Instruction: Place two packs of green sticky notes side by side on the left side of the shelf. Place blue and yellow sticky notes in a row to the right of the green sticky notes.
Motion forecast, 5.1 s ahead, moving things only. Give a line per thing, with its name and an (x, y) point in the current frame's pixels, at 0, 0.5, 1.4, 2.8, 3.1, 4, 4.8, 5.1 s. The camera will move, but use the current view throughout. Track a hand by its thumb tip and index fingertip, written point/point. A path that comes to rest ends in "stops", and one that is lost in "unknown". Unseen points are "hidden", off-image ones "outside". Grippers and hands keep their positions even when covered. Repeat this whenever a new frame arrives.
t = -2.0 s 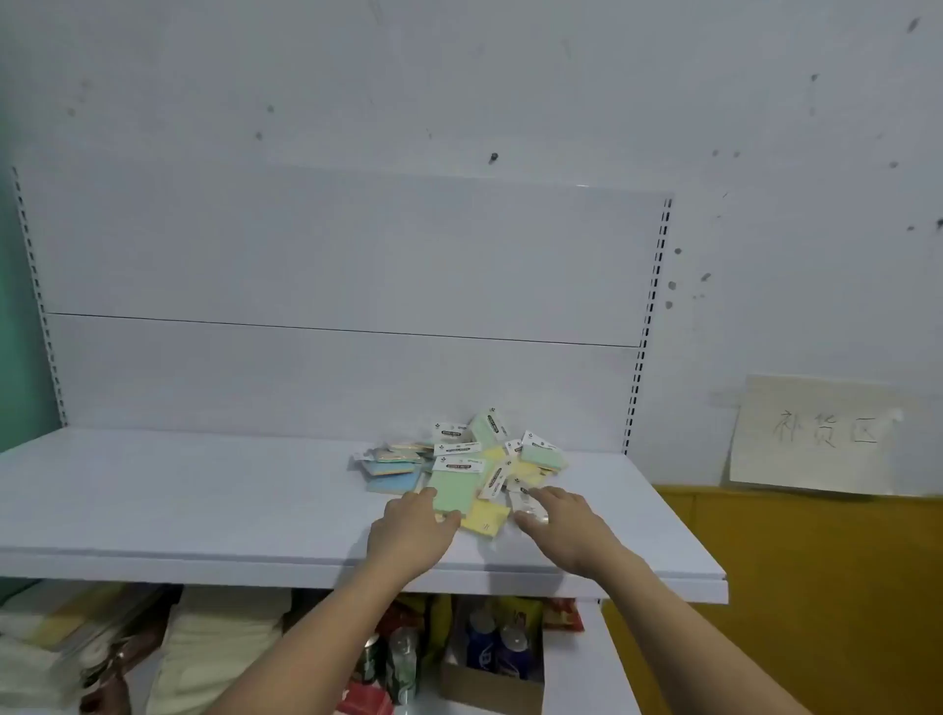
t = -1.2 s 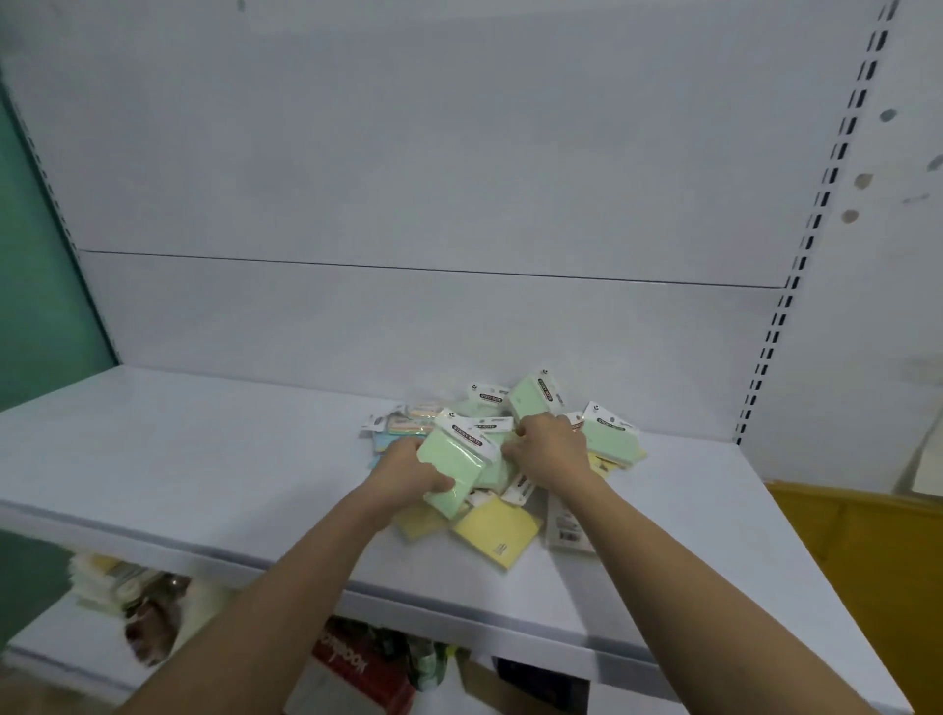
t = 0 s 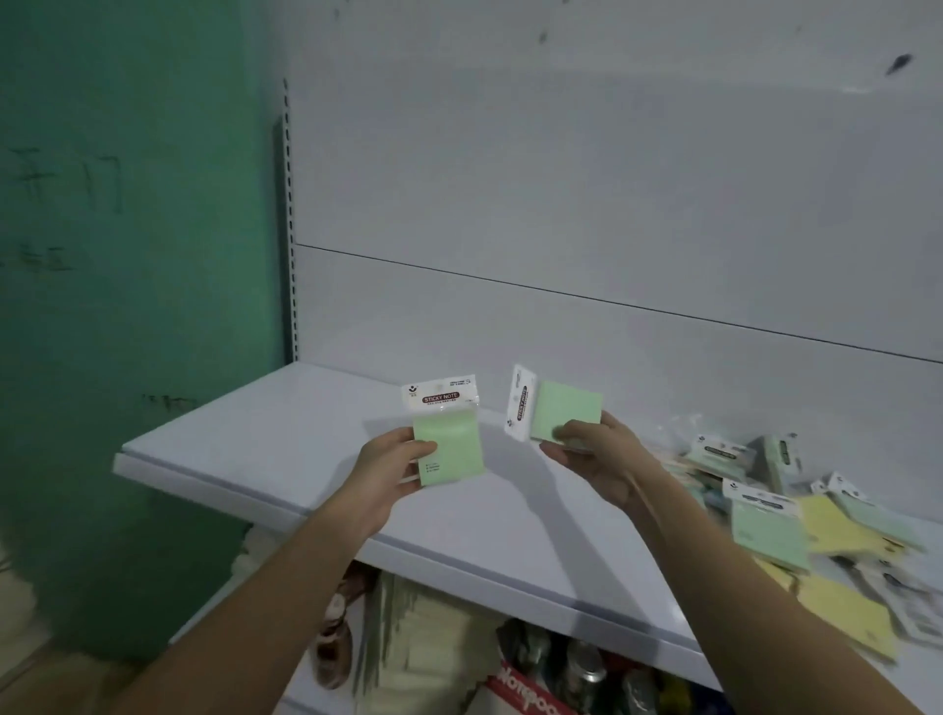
green sticky note pack: (445, 433) (333, 370) (316, 346) hidden hidden hidden hidden hidden
green sticky note pack: (556, 408) (425, 372) (395, 368) (321, 354) stops
blue sticky note pack: (653, 487) (653, 487) (653, 487) (653, 487) (653, 487) (653, 487) (636, 472) (626, 485)
yellow sticky note pack: (774, 574) hidden hidden hidden hidden (709, 550) (745, 561) (813, 580)
left hand: (431, 448)/(437, 435) (320, 382)/(322, 374) (301, 355)/(307, 340) (281, 361)/(295, 361) (322, 384)/(336, 381) (645, 493)/(623, 496) (625, 468)/(602, 438) (611, 504)/(603, 478)
right hand: (555, 436)/(557, 413) (419, 374)/(423, 371) (375, 365)/(380, 363) (331, 361)/(336, 365) (357, 384)/(377, 389) (726, 557)/(739, 550) (718, 553)/(754, 518) (757, 569)/(798, 535)

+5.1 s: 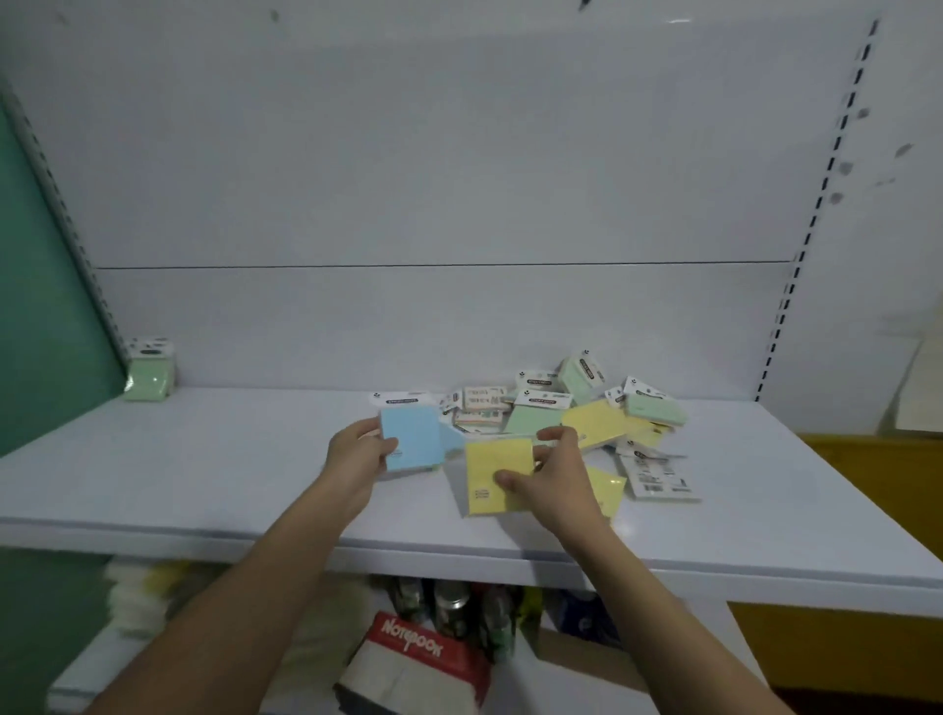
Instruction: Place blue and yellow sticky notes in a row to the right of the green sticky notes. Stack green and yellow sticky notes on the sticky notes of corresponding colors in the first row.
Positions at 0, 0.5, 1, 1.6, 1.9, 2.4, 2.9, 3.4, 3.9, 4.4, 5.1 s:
blue sticky note pack: (410, 432) (302, 453) (44, 489) (142, 404) (192, 385) (219, 375) (220, 374) (218, 373) (212, 372) stops
yellow sticky note pack: (498, 473) (391, 465) (153, 467) (220, 388) (251, 383) (265, 373) stops
left hand: (391, 452)/(392, 430) (272, 482)/(275, 437) outside (112, 415)/(115, 394) (164, 394)/(169, 371) (191, 377)/(184, 367) (219, 384)/(197, 373) (217, 384)/(195, 371) (206, 377)/(185, 364) (176, 403)/(183, 393) (221, 510)/(249, 480)
right hand: (495, 477)/(535, 439) (408, 466)/(404, 465) (148, 469)/(150, 450) (221, 388)/(223, 378) (251, 382)/(254, 373) (267, 373)/(268, 362) (276, 387)/(280, 368) (278, 383)/(281, 366) (278, 380)/(284, 369) (239, 383)/(258, 377) (274, 499)/(321, 485)

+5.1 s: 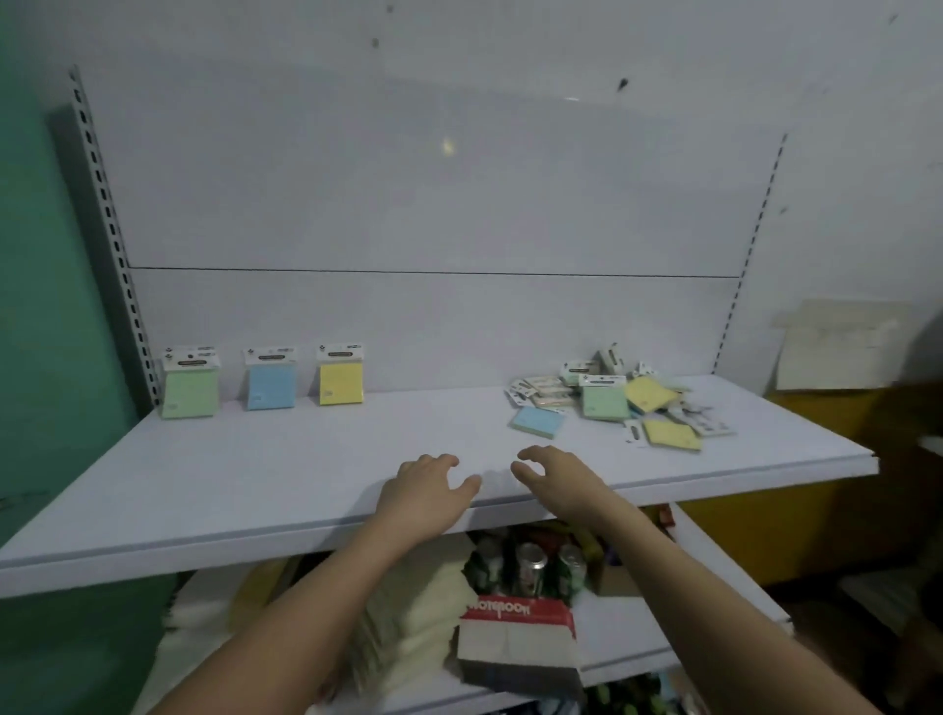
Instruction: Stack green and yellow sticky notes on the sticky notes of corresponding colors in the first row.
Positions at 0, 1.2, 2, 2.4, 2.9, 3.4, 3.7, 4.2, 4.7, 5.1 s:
green sticky note pack: (603, 398) (610, 398) (598, 391) (607, 382) (535, 400) (380, 435) (343, 408) (301, 389) (280, 392) (285, 392)
yellow sticky note pack: (650, 392) (658, 390) (673, 355) (660, 361) (600, 374) (457, 396) (408, 383) (377, 365) (351, 382) (352, 384)
left hand: (479, 473)/(458, 455) (616, 401)/(587, 398) (601, 396)/(591, 383) (616, 393)/(601, 382) (542, 412)/(524, 401) (376, 452)/(360, 438) (341, 425)/(329, 411) (293, 402)/(285, 390) (268, 402)/(260, 389) (270, 402)/(264, 388)
right hand: (512, 460)/(519, 451) (666, 381)/(669, 375) (675, 359)/(675, 346) (661, 368)/(652, 358) (603, 375)/(601, 366) (475, 399)/(470, 386) (429, 386)/(421, 372) (395, 370)/(392, 358) (363, 379)/(364, 372) (360, 383)/(364, 374)

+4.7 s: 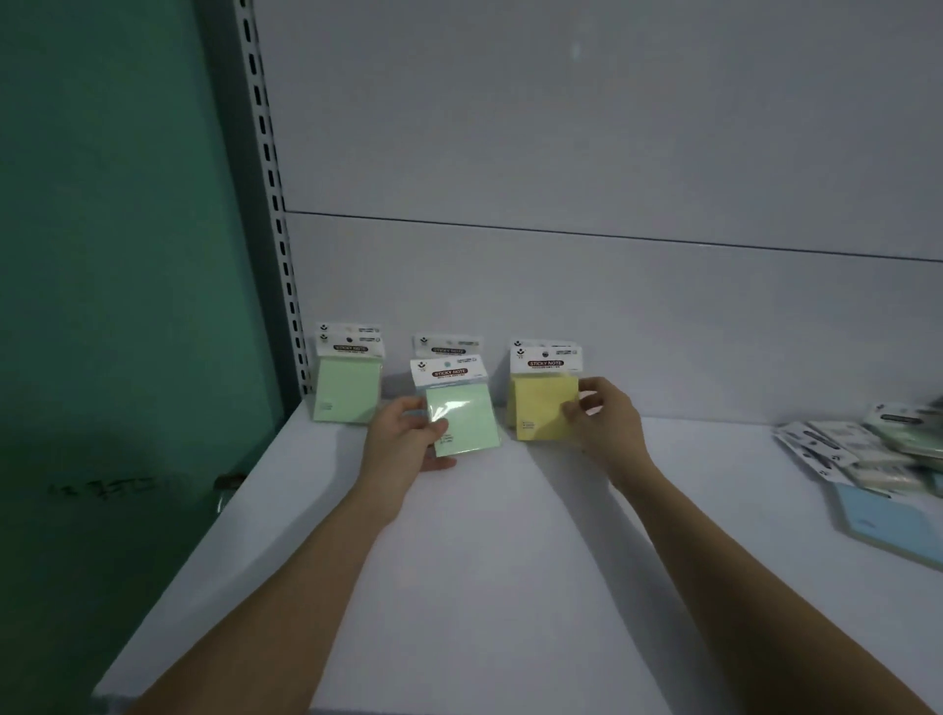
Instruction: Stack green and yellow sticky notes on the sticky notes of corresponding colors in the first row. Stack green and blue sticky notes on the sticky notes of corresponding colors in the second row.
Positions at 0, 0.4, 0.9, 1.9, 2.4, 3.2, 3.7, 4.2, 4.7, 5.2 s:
green sticky note pack: (458, 407) (465, 407) (464, 407) (348, 390) (350, 389) (349, 374) stops
green sticky note pack: hidden hidden hidden hidden hidden (828, 433) (828, 433) (828, 433) (816, 437) (900, 404)
left hand: (445, 424)/(437, 404) (448, 425)/(440, 402) (449, 428)/(439, 402) (324, 407)/(327, 394) (323, 395)/(309, 375) (817, 639)/(751, 583) outside (904, 500)/(877, 478) (898, 484)/(852, 456) (893, 459)/(850, 440)
right hand: (572, 400)/(570, 388) (564, 404)/(566, 388) (585, 390)/(581, 376) (395, 480)/(398, 444) (394, 478)/(400, 448) (860, 667)/(824, 607) outside outside (877, 458)/(861, 440) outside

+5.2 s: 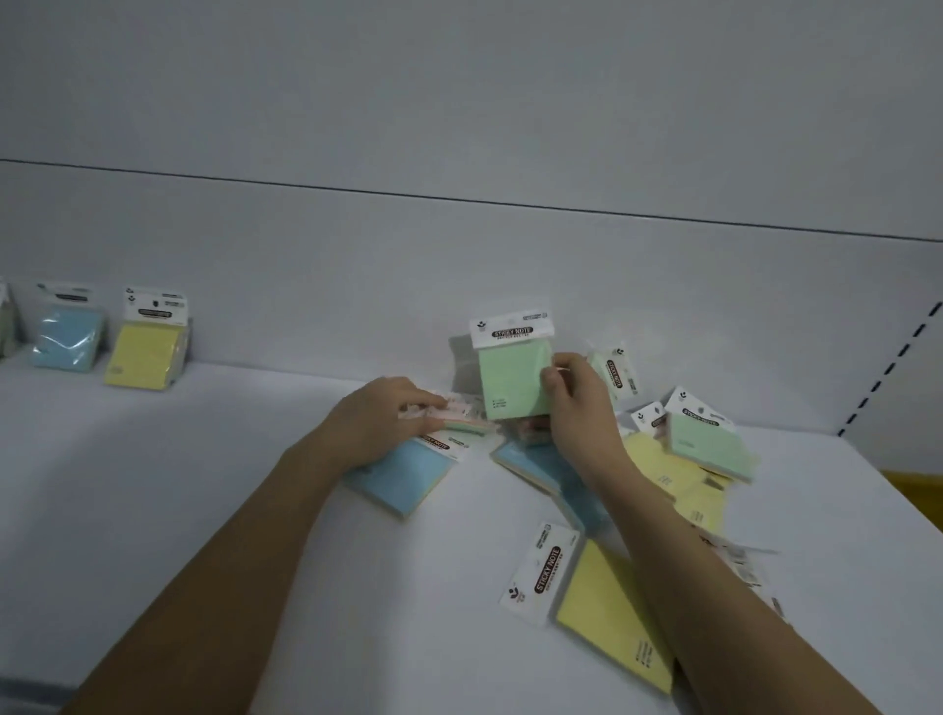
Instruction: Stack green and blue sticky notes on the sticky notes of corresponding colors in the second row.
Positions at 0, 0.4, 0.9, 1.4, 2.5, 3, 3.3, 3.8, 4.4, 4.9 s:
blue sticky note pack: (68, 330) (68, 330) (68, 330) (68, 330) (68, 330) (68, 330) (68, 330) (68, 330) (68, 330) (50, 355)
green sticky note pack: (455, 416) (447, 384) (441, 372) (296, 424) outside outside outside outside outside outside
green sticky note pack: (516, 369) (528, 369) (526, 356) (418, 373) outside (2, 323) (15, 309) outside outside outside
left hand: (448, 421)/(446, 403) (425, 362)/(425, 373) (433, 366)/(427, 341) (278, 434)/(291, 407) outside outside outside outside outside outside
right hand: (557, 367)/(540, 367) (568, 381)/(551, 366) (566, 377)/(552, 356) (469, 390)/(446, 371) outside outside/(14, 329) (7, 328)/(26, 321) outside/(9, 325) outside (43, 345)/(66, 349)

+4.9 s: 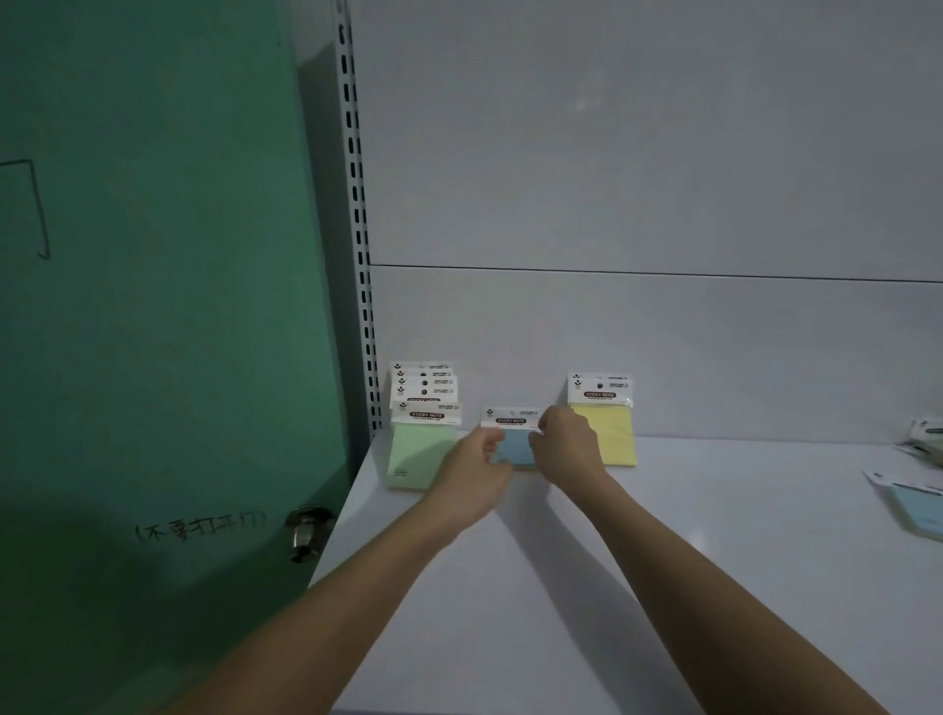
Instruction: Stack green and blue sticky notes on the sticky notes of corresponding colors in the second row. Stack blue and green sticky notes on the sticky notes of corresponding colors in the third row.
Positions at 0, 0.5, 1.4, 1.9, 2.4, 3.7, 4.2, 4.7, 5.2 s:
blue sticky note pack: (511, 439) (515, 442) (507, 408) stops
blue sticky note pack: (917, 506) (917, 506) (917, 506) (917, 506) (917, 506) (941, 499) (929, 460) outside outside
left hand: (508, 463)/(506, 435) (516, 473)/(519, 474) (543, 512)/(532, 485) (541, 510)/(531, 482) (606, 525)/(589, 494) outside/(890, 477) (939, 466)/(910, 449) outside outside
right hand: (542, 430)/(546, 432) (526, 464)/(544, 439) (541, 418)/(541, 412) (542, 424)/(545, 409) (689, 533)/(689, 511) outside outside outside outside

